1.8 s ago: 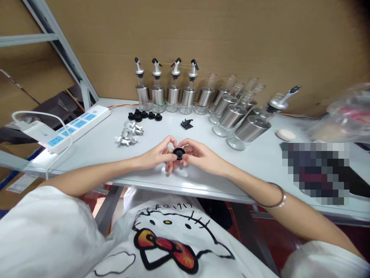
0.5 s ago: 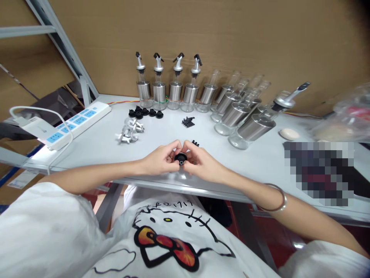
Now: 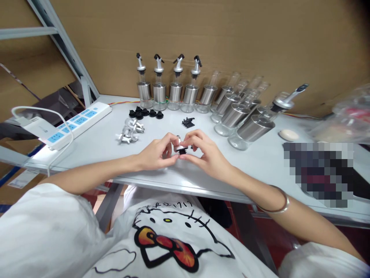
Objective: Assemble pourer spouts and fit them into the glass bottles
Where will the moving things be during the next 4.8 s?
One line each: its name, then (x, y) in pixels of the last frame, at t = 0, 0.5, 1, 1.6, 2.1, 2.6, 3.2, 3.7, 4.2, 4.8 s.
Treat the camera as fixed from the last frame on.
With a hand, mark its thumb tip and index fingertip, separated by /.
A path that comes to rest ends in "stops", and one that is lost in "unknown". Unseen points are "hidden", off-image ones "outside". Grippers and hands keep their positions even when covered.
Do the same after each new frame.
black spout flip lever: hidden hidden hidden hidden hidden (189, 121) (191, 131) (188, 140) (188, 138) (185, 138)
left hand: (176, 158)/(176, 147) (181, 159)/(182, 145) (181, 158)/(189, 143) (179, 160)/(183, 157) (180, 161)/(183, 156) (182, 164)/(187, 153) (182, 162)/(188, 148) (182, 166)/(188, 156) (181, 165)/(187, 156) (180, 165)/(187, 153)
right hand: (179, 156)/(182, 150) (181, 157)/(188, 153) (185, 150)/(185, 151) (191, 140)/(190, 125) (191, 121)/(187, 122) (191, 121)/(190, 123) (199, 135)/(196, 137) (191, 144)/(196, 150) (191, 143)/(197, 148) (191, 147)/(191, 150)

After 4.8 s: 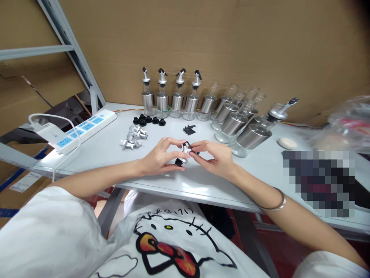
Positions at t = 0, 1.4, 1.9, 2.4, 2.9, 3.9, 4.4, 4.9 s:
silver pourer spout with black stopper: (183, 156) (185, 164) (186, 167) (186, 167) (186, 171) (185, 174) (185, 167) (184, 162)
black spout flip lever: (187, 144) (191, 156) (192, 160) (192, 160) (193, 168) (191, 169) (192, 161) (190, 150)
left hand: (182, 171)/(189, 159) (184, 178)/(189, 167) (184, 182)/(189, 171) (184, 179)/(188, 171) (181, 178)/(187, 179) (181, 184)/(188, 181) (183, 178)/(194, 172) (182, 173)/(187, 167)
right hand: (192, 153)/(193, 156) (196, 161)/(186, 159) (198, 167)/(183, 163) (194, 166)/(184, 162) (195, 174)/(185, 172) (195, 177)/(182, 177) (197, 169)/(187, 173) (196, 157)/(186, 160)

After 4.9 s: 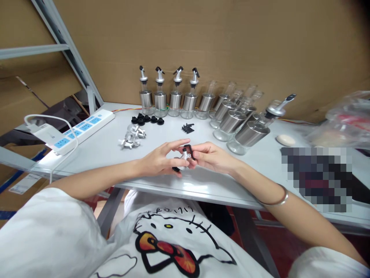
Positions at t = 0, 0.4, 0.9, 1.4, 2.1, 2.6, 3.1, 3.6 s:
silver pourer spout with black stopper: (182, 161) (181, 157) (182, 157) (182, 158) (183, 167) (184, 159) (194, 134) (219, 120)
black spout flip lever: (188, 149) (188, 147) (188, 147) (187, 149) (190, 162) (189, 150) (200, 125) (226, 115)
left hand: (181, 171)/(186, 166) (180, 170)/(187, 161) (180, 170)/(193, 161) (181, 172)/(187, 161) (179, 182)/(187, 173) (182, 172)/(188, 162) (193, 148)/(200, 133) (215, 97)/(210, 75)
right hand: (194, 155)/(184, 159) (192, 153)/(186, 156) (193, 155)/(189, 158) (192, 154)/(185, 152) (191, 170)/(181, 164) (194, 172)/(175, 158) (195, 139)/(189, 132) (211, 123)/(215, 125)

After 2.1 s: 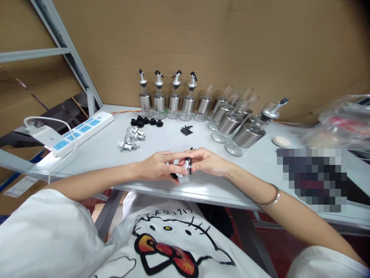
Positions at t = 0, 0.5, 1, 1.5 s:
silver pourer spout with black stopper: (182, 168) (182, 161) (192, 136) (216, 123)
black spout flip lever: (189, 163) (187, 152) (198, 127) (223, 117)
left hand: (178, 183)/(186, 174) (181, 173)/(186, 164) (192, 150)/(199, 135) (213, 100)/(208, 79)
right hand: (190, 171)/(180, 165) (193, 173)/(174, 160) (193, 141)/(188, 134) (208, 126)/(212, 127)

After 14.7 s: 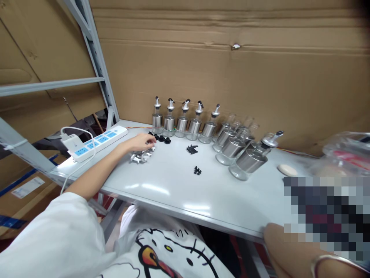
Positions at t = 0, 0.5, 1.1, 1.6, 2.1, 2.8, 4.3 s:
silver pourer spout body: (153, 146) (157, 138) (178, 161) stops
small black spout tip: hidden hidden hidden (196, 167) (194, 156) (189, 150) (185, 156)
left hand: (153, 145)/(155, 145) (165, 142)/(166, 136) (181, 169)/(184, 166) (180, 173)/(183, 169) stops

